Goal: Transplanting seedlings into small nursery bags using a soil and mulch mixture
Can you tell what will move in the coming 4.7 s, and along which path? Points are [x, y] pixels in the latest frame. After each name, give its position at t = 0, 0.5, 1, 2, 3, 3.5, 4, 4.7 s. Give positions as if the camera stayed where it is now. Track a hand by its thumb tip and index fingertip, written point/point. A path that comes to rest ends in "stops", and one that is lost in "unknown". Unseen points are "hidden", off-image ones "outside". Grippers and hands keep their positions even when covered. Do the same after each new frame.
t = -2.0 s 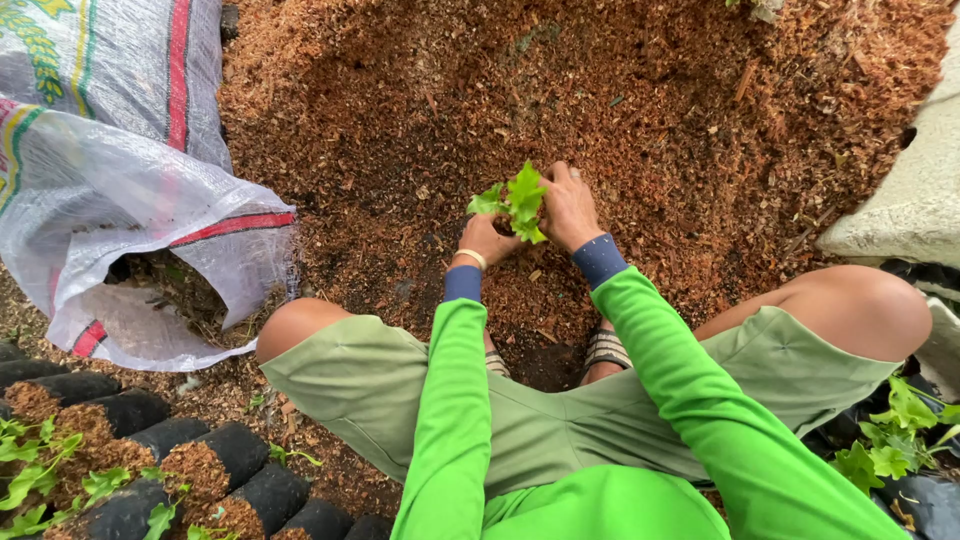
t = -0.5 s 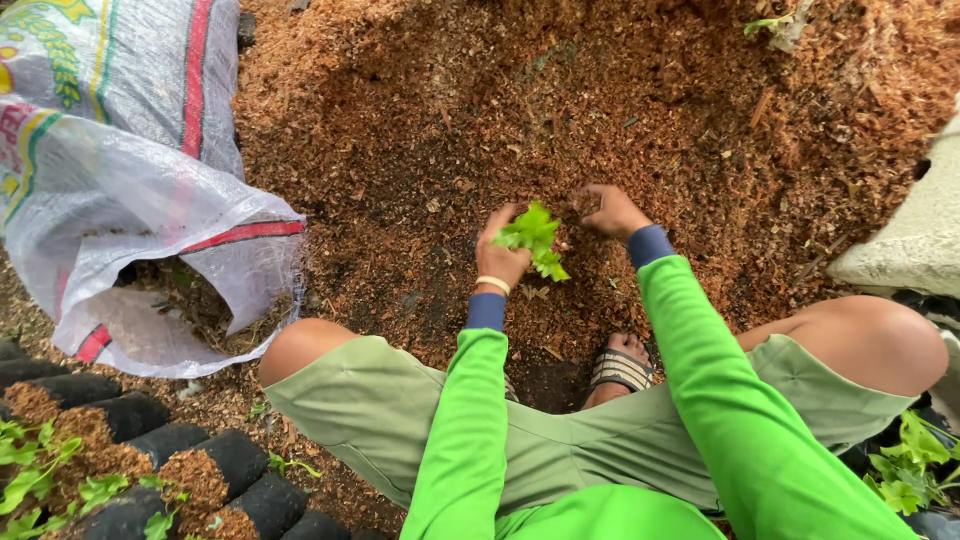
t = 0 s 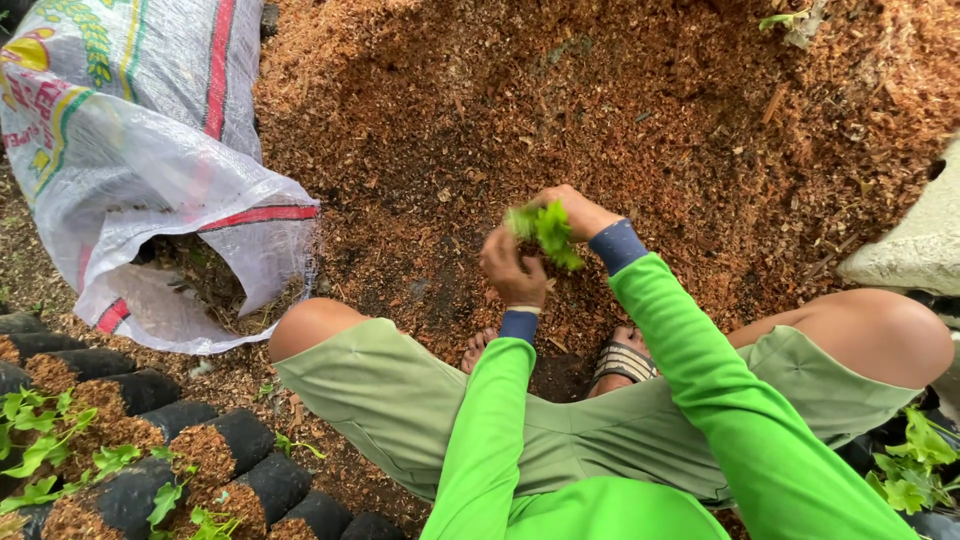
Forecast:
lobed-leaf seedling in a nursery bag: [542, 237] [549, 233] [555, 235] [545, 224] [551, 232] [554, 240] [546, 217] [547, 218]
left hand: [523, 256]/[512, 229] [530, 226]/[518, 208] [537, 221]/[534, 208] [549, 251]/[534, 258] [522, 236]/[524, 214] [542, 228]/[539, 208] [545, 240]/[536, 232] [541, 248]/[530, 234]
right hand: [539, 223]/[525, 222] [592, 241]/[579, 222] [593, 250]/[566, 238] [571, 236]/[568, 205] [583, 223]/[566, 206] [613, 243]/[570, 237] [582, 240]/[576, 213] [573, 248]/[586, 206]

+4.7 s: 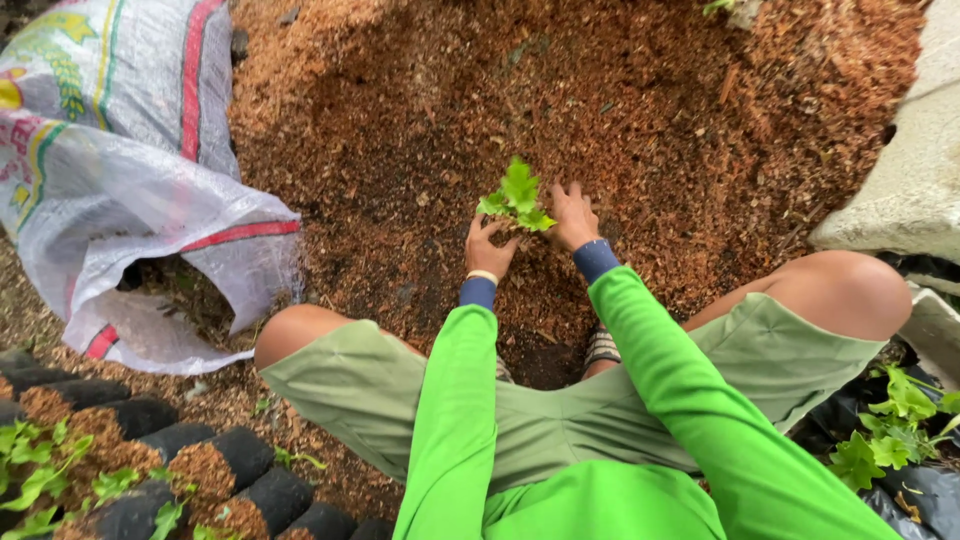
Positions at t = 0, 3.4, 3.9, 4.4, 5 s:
lobed-leaf seedling in a nursery bag: [516, 206] outside outside hidden hidden
left hand: [516, 237]/[505, 224] outside outside [250, 380]/[245, 374] [154, 276]/[165, 273]

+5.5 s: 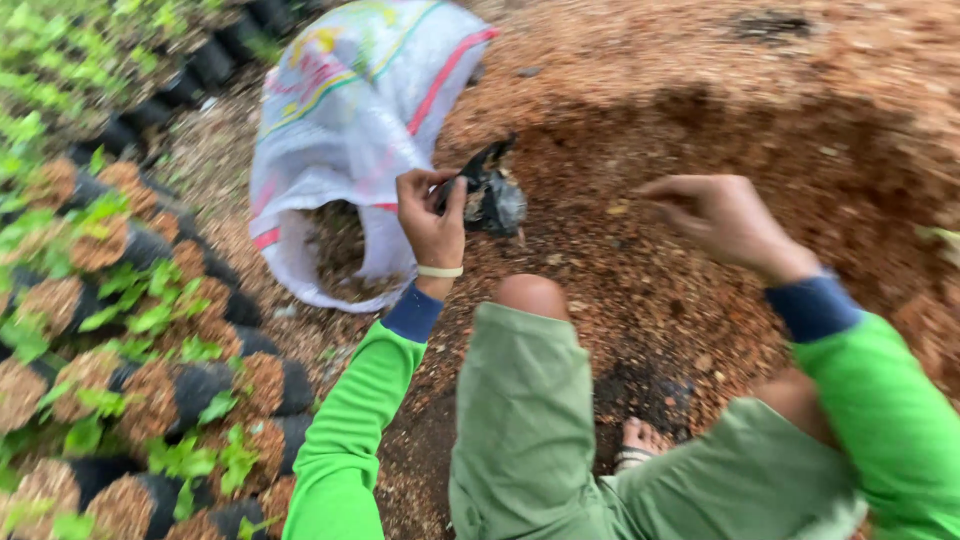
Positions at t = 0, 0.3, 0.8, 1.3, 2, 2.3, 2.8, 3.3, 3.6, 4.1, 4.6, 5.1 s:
black plastic nursery bag: [487, 192] [677, 191] [690, 192] [684, 205] [555, 219] [540, 219] [548, 222] [597, 326] [602, 323] [614, 319] [636, 339] [626, 337]
left hand: [458, 179]/[439, 179] [680, 184]/[666, 159] [683, 189]/[665, 189] [693, 225]/[657, 213] [516, 215]/[512, 181] [526, 213]/[498, 187] [536, 222]/[516, 204] [588, 328]/[566, 329] [591, 313]/[580, 306] [607, 295]/[606, 283] [601, 325]/[601, 317] [609, 310]/[610, 311]
right hand: [660, 210]/[640, 199] [695, 190]/[707, 160] [749, 179]/[746, 168] [703, 199]/[693, 193] [599, 278]/[604, 263] [488, 320]/[484, 291] [636, 269]/[637, 257] [751, 221]/[753, 222] [727, 324]/[745, 287] [629, 319]/[624, 303] [716, 339]/[738, 326] [645, 330]/[641, 309]

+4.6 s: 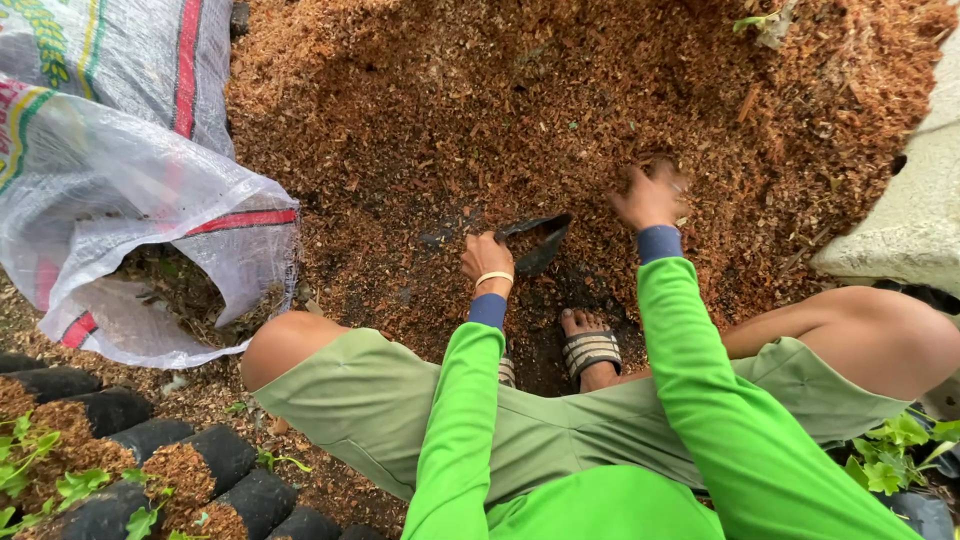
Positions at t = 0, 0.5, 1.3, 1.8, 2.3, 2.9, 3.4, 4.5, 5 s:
black plastic nursery bag: [534, 241] [526, 243] [522, 225] [525, 211] [521, 226] [523, 227] [533, 223] [525, 226] [524, 215]
left hand: [497, 244]/[494, 236] [499, 224]/[502, 224] [482, 234]/[481, 237] [547, 233]/[522, 204] [507, 261]/[512, 249] [491, 231]/[492, 218] [494, 223]/[491, 223] [534, 238]/[526, 222] [585, 263]/[550, 219]
right hand: [602, 210]/[616, 187] [533, 235]/[522, 214] [555, 217]/[550, 208] [596, 206]/[586, 190] [527, 219]/[510, 200] [549, 232]/[536, 232] [554, 229]/[538, 227] [527, 224]/[520, 212] [555, 216]/[554, 209]

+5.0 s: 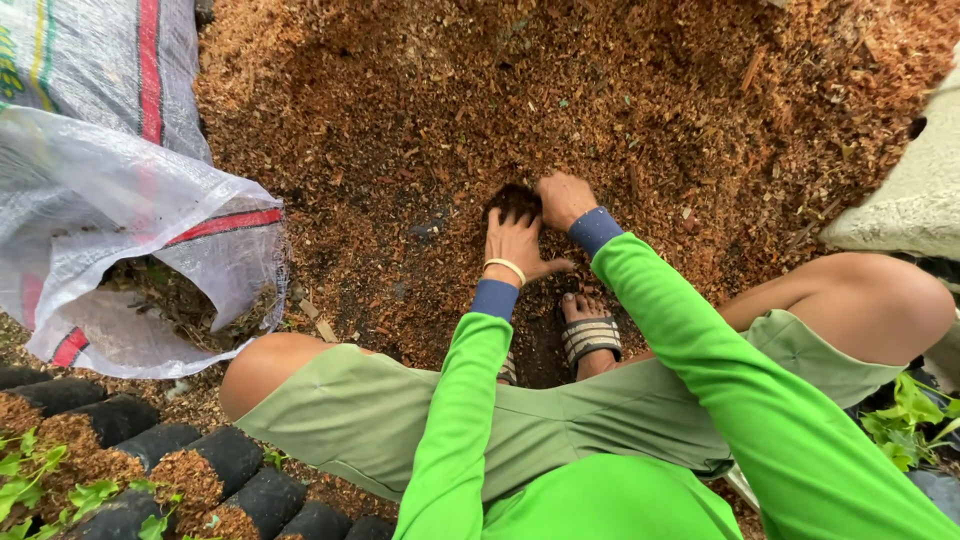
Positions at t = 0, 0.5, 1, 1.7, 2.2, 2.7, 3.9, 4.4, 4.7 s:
black plastic nursery bag: [516, 208] [519, 204] [514, 212] [521, 218] [530, 222] stops
broad-leaf seedling with root ball: hidden hidden hidden hidden hidden outside [443, 128] [423, 166] [436, 145]
small crumpled black seedling bag: hidden hidden hidden hidden hidden [893, 415] [523, 168] stops
left hand: [580, 265]/[542, 217] [502, 242]/[507, 246] [506, 252]/[510, 248] [505, 243]/[511, 238] [330, 210]/[318, 194] [364, 209]/[359, 185] [536, 147]/[512, 127] [475, 144]/[485, 130] [482, 152]/[493, 140]
right hand: [549, 209]/[547, 202] [512, 216]/[511, 222] [507, 227]/[506, 228] [516, 215]/[511, 219] outside [945, 384]/[923, 377] [583, 156]/[584, 102] [540, 194]/[549, 135] [569, 171]/[561, 127]

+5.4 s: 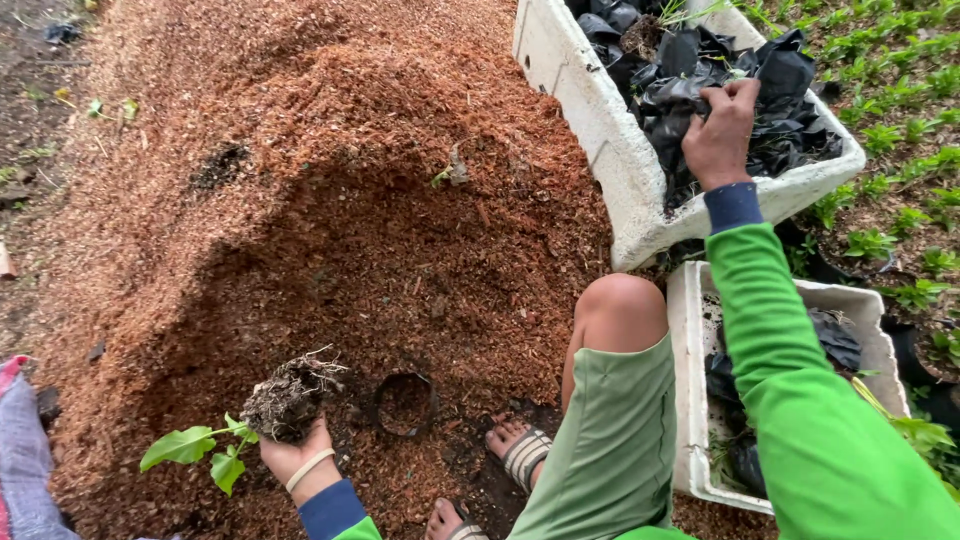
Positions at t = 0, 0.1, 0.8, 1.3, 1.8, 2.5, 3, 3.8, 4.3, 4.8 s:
broad-leaf seedling with root ball: [255, 420] [257, 416] [274, 396] [327, 322] [380, 364] [379, 369] [387, 382] [399, 400] [432, 409] [392, 390]
left hand: [252, 422]/[260, 409] [258, 418]/[265, 401] [274, 390]/[282, 381] [341, 339]/[312, 329] [346, 404]/[364, 403] [351, 394]/[387, 397] [368, 397]/[364, 389] [389, 394]/[381, 397] [405, 409]/[409, 411] [386, 396]/[374, 398]
right hand: [690, 120]/[690, 96] [669, 145]/[664, 128] [651, 138]/[643, 132] [351, 361]/[336, 331] [384, 388]/[379, 376] [389, 385]/[393, 373] [403, 388]/[394, 379] [412, 327]/[388, 313] [371, 396]/[349, 406] [391, 374]/[379, 390]

